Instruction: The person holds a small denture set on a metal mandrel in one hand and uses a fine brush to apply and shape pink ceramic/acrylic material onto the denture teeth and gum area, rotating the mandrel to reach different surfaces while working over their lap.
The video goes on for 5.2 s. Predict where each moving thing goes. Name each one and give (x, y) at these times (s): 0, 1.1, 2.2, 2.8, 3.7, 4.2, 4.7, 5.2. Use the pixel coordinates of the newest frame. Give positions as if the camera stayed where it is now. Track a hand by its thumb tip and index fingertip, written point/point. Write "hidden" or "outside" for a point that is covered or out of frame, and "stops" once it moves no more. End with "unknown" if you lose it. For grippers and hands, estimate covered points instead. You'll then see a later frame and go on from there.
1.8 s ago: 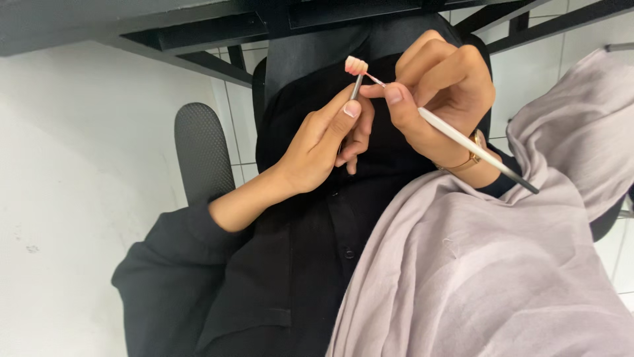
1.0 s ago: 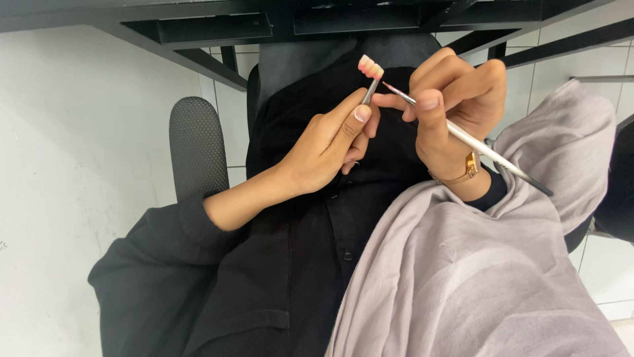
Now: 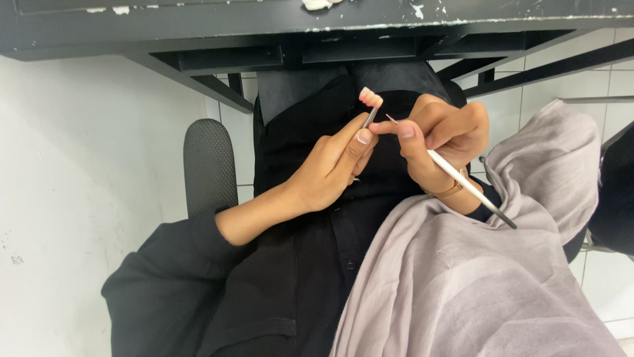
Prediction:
fine white-handled brush: (453, 172) (452, 160) (453, 161) (456, 164) (457, 163) (457, 158) stops
left hand: (366, 130)/(383, 135) (363, 129)/(377, 101) (363, 129)/(377, 103) (364, 129)/(380, 102) (364, 130)/(380, 101) (359, 124)/(376, 135) (357, 124)/(377, 123) (360, 125)/(376, 140)
right hand: (406, 119)/(433, 130) (398, 106)/(428, 121) (398, 108)/(429, 123) (400, 109)/(432, 124) (405, 106)/(433, 121) (397, 97)/(423, 114) stops

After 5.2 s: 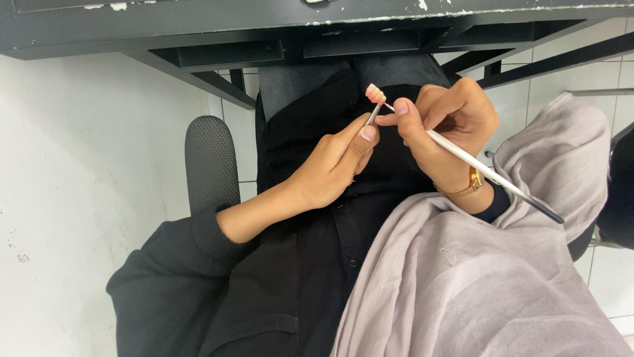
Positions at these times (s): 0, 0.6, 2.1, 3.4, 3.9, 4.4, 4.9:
fine white-handled brush: (474, 162) (478, 161) (472, 154) (474, 155) (471, 152) (469, 153) (459, 156)
left hand: (368, 128)/(384, 142) (369, 129)/(389, 122) (368, 127)/(387, 126) (368, 127)/(386, 129) (369, 125)/(385, 131) (368, 126)/(385, 122) (368, 126)/(388, 114)
right hand: (402, 100)/(430, 117) (407, 96)/(434, 116) (405, 94)/(435, 112) (407, 97)/(438, 113) (410, 92)/(439, 108) (406, 92)/(436, 108) (391, 108)/(419, 118)

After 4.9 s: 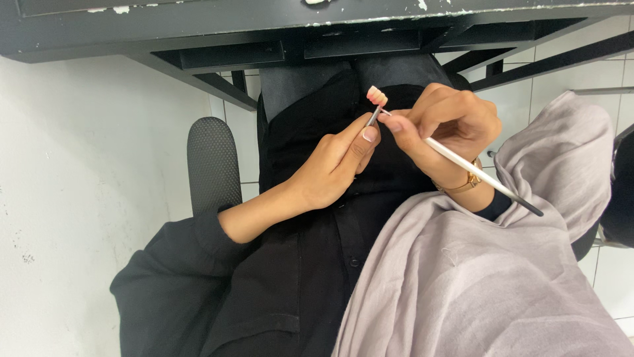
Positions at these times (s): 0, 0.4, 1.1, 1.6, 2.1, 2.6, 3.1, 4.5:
left hand: (370, 130)/(390, 118) (370, 128)/(389, 127) (371, 130)/(389, 124) (371, 130)/(389, 119) (370, 129)/(388, 121) (371, 128)/(389, 118) (371, 126)/(385, 127) (370, 126)/(382, 128)
right hand: (393, 112)/(422, 123) (393, 114)/(421, 122) (396, 110)/(424, 118) (402, 107)/(430, 116) (394, 108)/(422, 116) (394, 113)/(420, 119) (415, 101)/(439, 111) (411, 99)/(437, 112)

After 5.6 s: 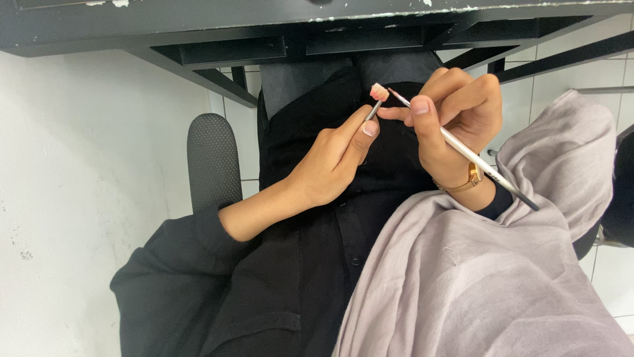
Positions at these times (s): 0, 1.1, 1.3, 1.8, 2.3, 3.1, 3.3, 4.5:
left hand: (371, 124)/(385, 114) (371, 124)/(388, 109) (372, 124)/(388, 114) (371, 124)/(387, 114) (371, 124)/(385, 112) (372, 124)/(378, 129) stops
right hand: (418, 95)/(441, 105) (406, 102)/(432, 110) (409, 99)/(436, 105) (409, 98)/(435, 104) (410, 97)/(435, 101) (401, 104)/(432, 110) (397, 105)/(430, 114) (400, 102)/(431, 108)

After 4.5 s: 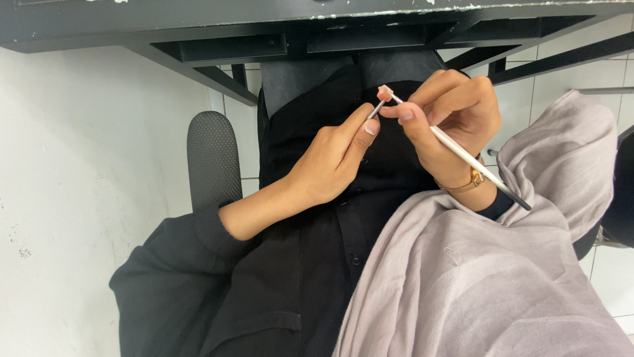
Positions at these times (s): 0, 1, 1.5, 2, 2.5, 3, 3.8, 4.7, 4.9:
right hand: (401, 101)/(432, 107) (403, 106)/(433, 112) (406, 102)/(435, 109) (419, 98)/(442, 102) (411, 104)/(437, 110) (427, 93)/(447, 100) (420, 93)/(443, 100) (425, 95)/(447, 99) (428, 94)/(448, 99)

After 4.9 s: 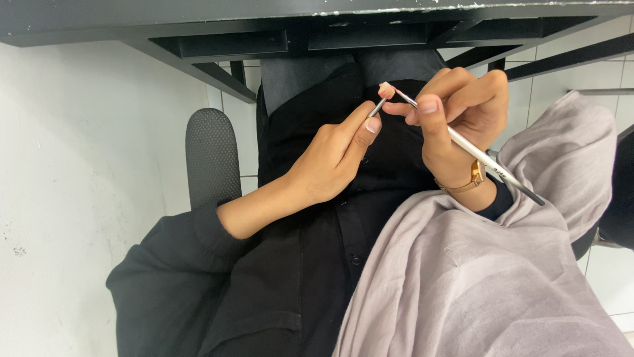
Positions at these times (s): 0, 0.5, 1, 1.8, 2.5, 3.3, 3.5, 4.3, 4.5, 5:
small denture on metal holder: (386, 92) (387, 92) (385, 90) (384, 86) (399, 106) (405, 115) stops
fine white-handled brush: (470, 147) (475, 144) (474, 144) (482, 137) (481, 77) (457, 67) stops
left hand: (374, 120)/(376, 131) (374, 119)/(373, 132) (372, 120)/(374, 128) (372, 119)/(377, 145) (384, 137)/(377, 166) (387, 146)/(404, 144) (390, 146)/(407, 142) (389, 147)/(411, 129) (390, 146)/(389, 165) (391, 147)/(391, 164)
right hand: (429, 93)/(448, 98) (440, 112)/(453, 93) (433, 109)/(450, 94) (467, 116)/(477, 92) (448, 80)/(450, 72) (436, 78)/(437, 78) (433, 82)/(437, 80) (430, 86)/(441, 83) (433, 84)/(443, 80) (437, 83)/(442, 80)

